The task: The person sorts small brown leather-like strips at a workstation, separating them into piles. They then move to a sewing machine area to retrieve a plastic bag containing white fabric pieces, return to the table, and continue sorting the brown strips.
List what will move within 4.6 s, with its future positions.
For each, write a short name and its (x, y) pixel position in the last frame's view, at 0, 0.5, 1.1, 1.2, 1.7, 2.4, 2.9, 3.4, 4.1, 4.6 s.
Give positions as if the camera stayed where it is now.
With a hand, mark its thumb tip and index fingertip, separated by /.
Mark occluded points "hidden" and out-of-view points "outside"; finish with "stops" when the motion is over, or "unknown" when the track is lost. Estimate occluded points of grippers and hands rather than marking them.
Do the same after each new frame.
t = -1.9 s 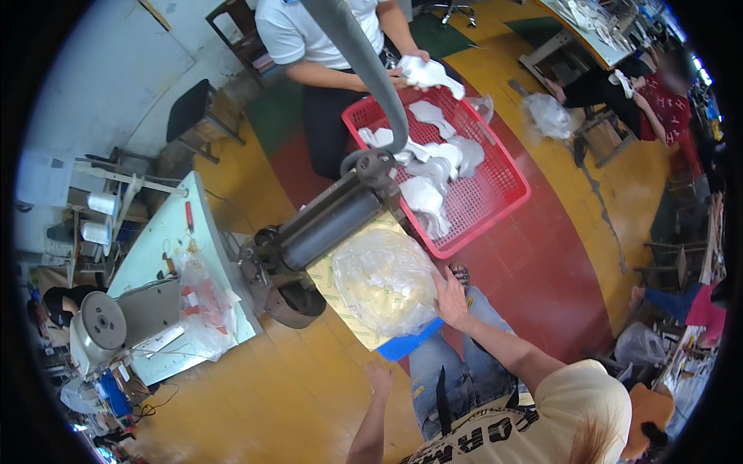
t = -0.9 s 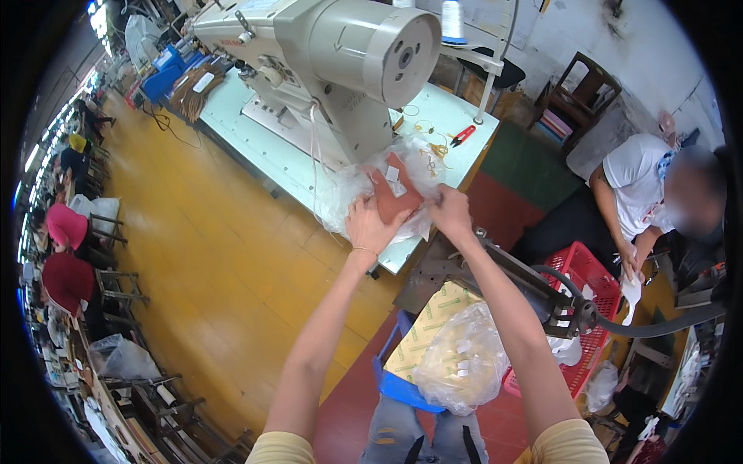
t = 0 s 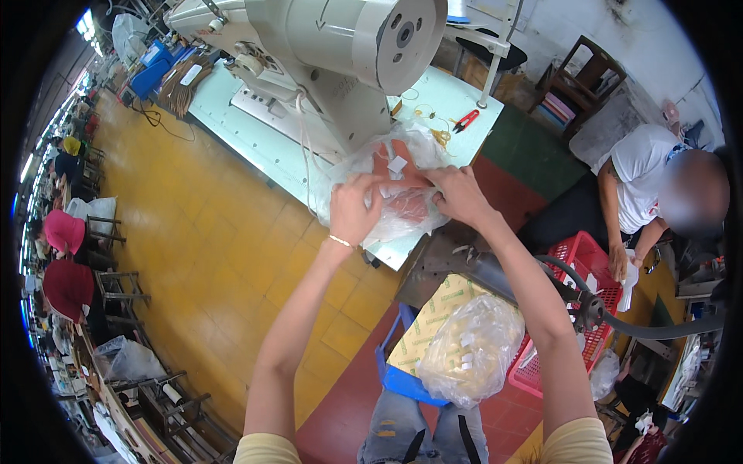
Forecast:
salmon U-shaped leather piece: (397, 169) (413, 151) (430, 113) (425, 111) stops
clear crumpled plastic bag: (383, 186) (383, 186) (373, 189) (373, 189) (388, 173) (391, 170) (400, 192) (381, 179) (428, 395) (478, 361)
left hand: (375, 193)/(376, 176) (382, 179)/(369, 149) (404, 213)/(393, 186) (403, 210)/(394, 186) (385, 162)/(380, 159) (409, 193)/(386, 141) (368, 242)/(358, 173) (343, 234)/(352, 154) (375, 416)/(403, 365) (432, 375)/(452, 360)
right hand: (439, 200)/(424, 174) (436, 144)/(436, 138) (454, 104)/(461, 109) (442, 131)/(461, 115) (452, 190)/(448, 178) (472, 158)/(461, 125) (492, 205)/(476, 155) (455, 199)/(453, 176) (472, 433)/(468, 403) (498, 384)/(500, 374)

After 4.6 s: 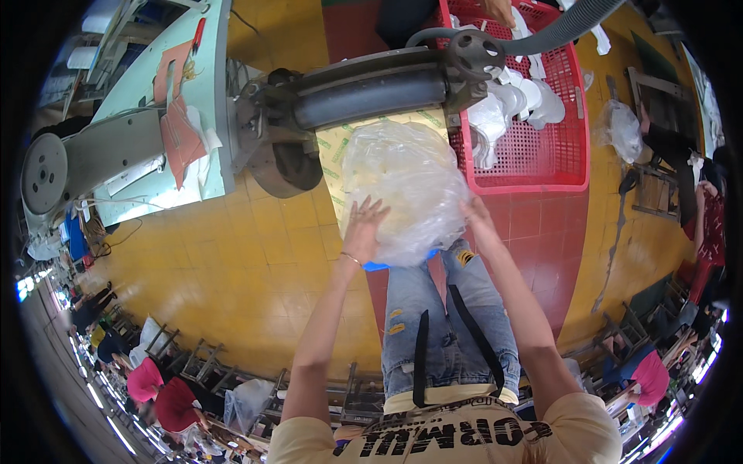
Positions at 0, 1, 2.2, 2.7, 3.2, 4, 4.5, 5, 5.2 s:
clear crumpled plastic bag: (406, 197) (412, 204) (400, 211) (398, 211) (385, 225) (398, 214) (371, 230) (398, 215) (410, 218)
left hand: (381, 238)/(390, 211) (379, 229)/(373, 230) (391, 244)/(386, 236) (397, 248)/(383, 235) (354, 249)/(359, 240) (379, 243)/(355, 239) (376, 238)/(356, 234) (376, 241)/(356, 240) (371, 239)/(354, 241)
right hand: (460, 206)/(464, 191) (437, 227)/(438, 229) (429, 252)/(436, 233) (375, 259)/(377, 245) (438, 207)/(447, 192) (430, 177)/(431, 168) (390, 261)/(399, 208) (417, 203)/(414, 192) (425, 207)/(423, 195)

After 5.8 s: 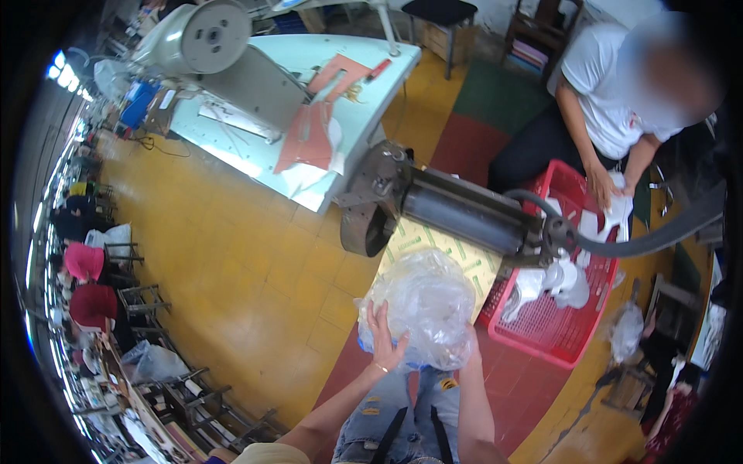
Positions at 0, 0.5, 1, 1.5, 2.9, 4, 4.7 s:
clear crumpled plastic bag: (424, 316) (388, 277) (372, 81) (339, 96) (349, 75) stops
clear plastic bag with white scraps: (430, 269) (430, 269) (430, 269) (430, 269) (404, 327) (450, 427) outside
left hand: (411, 330)/(382, 304) (362, 275)/(372, 264) (313, 218)/(283, 200) (327, 340)/(314, 327) (360, 323)/(354, 304) (411, 420)/(410, 412) outside
right hand: (462, 318)/(447, 315) (400, 305)/(430, 269) (369, 78)/(370, 71) (330, 97)/(336, 95) (438, 326)/(446, 309) (468, 401)/(464, 390) outside

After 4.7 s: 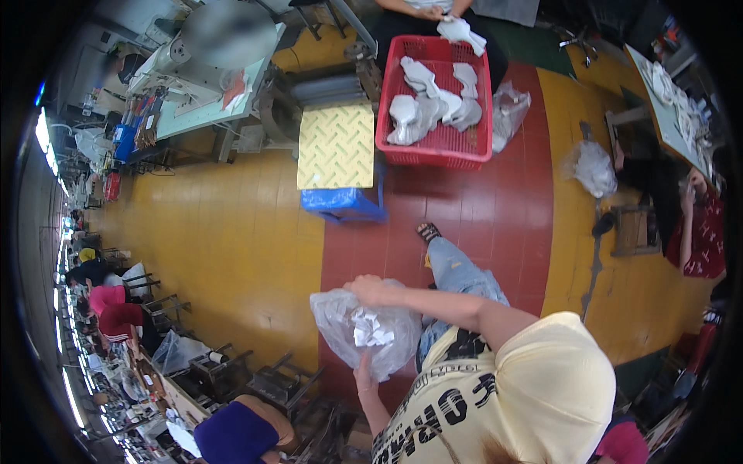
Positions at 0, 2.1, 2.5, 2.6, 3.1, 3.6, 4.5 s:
clear plastic bag with white scraps: (366, 329) (406, 242) (389, 252) (395, 250) (391, 226) (391, 231) (343, 275)
left hand: (367, 353)/(367, 348) (376, 245)/(376, 255) (373, 245)/(371, 253) (375, 243)/(371, 252) (373, 222)/(370, 230) (369, 233)/(368, 242) (335, 290)/(343, 284)
right hand: (358, 299)/(348, 293) (400, 244)/(395, 230) (415, 189)/(420, 187) (429, 162)/(444, 157) (440, 175)/(442, 177) (443, 181)/(443, 184) (427, 182)/(427, 173)

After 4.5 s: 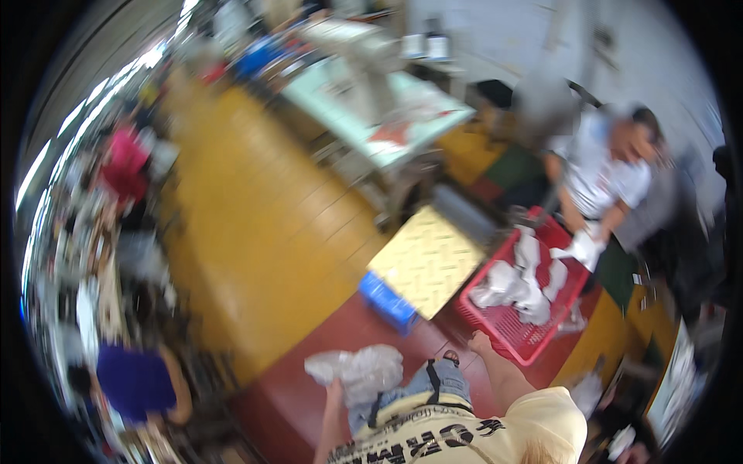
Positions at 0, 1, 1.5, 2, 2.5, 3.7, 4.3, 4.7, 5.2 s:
clear plastic bag with white scraps: (356, 371) (221, 318) (178, 317) (184, 295) (140, 300) (110, 346) (114, 367) stops
left hand: (339, 375)/(346, 372) (210, 335)/(224, 339) (173, 331)/(182, 331) (186, 302)/(187, 295) (140, 306)/(144, 303) (110, 354)/(115, 354) (110, 374)/(119, 370) (117, 369)/(116, 383) (113, 374)/(115, 383)
right hand: (469, 343)/(473, 335) (327, 237)/(331, 234) (173, 268)/(176, 265) (150, 307)/(148, 304) (149, 297)/(150, 296) (105, 329)/(105, 329) (101, 360)/(103, 361) (104, 371)/(104, 371) (113, 368)/(112, 371)

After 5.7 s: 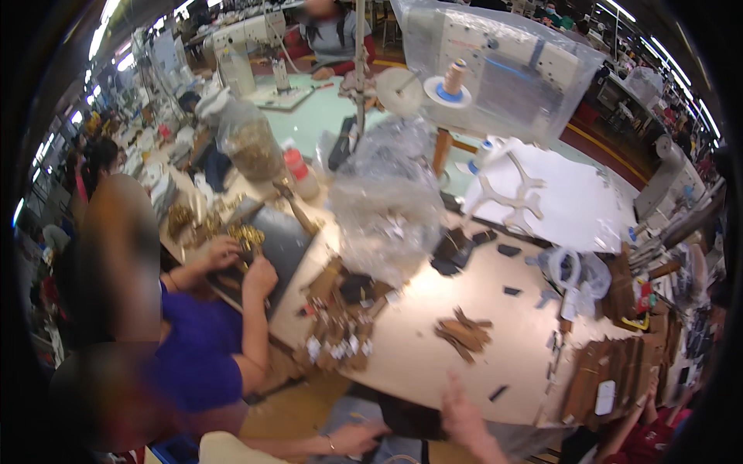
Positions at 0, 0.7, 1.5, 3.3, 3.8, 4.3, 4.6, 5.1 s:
left hand: (379, 446)/(385, 431) (361, 418)/(357, 412) (377, 402)/(369, 398) outside outside (387, 373)/(385, 373) (363, 257)/(365, 230) (365, 250)/(369, 226)
right hand: (445, 409)/(434, 389) (412, 447)/(412, 439) (434, 443)/(444, 448) outside unknown

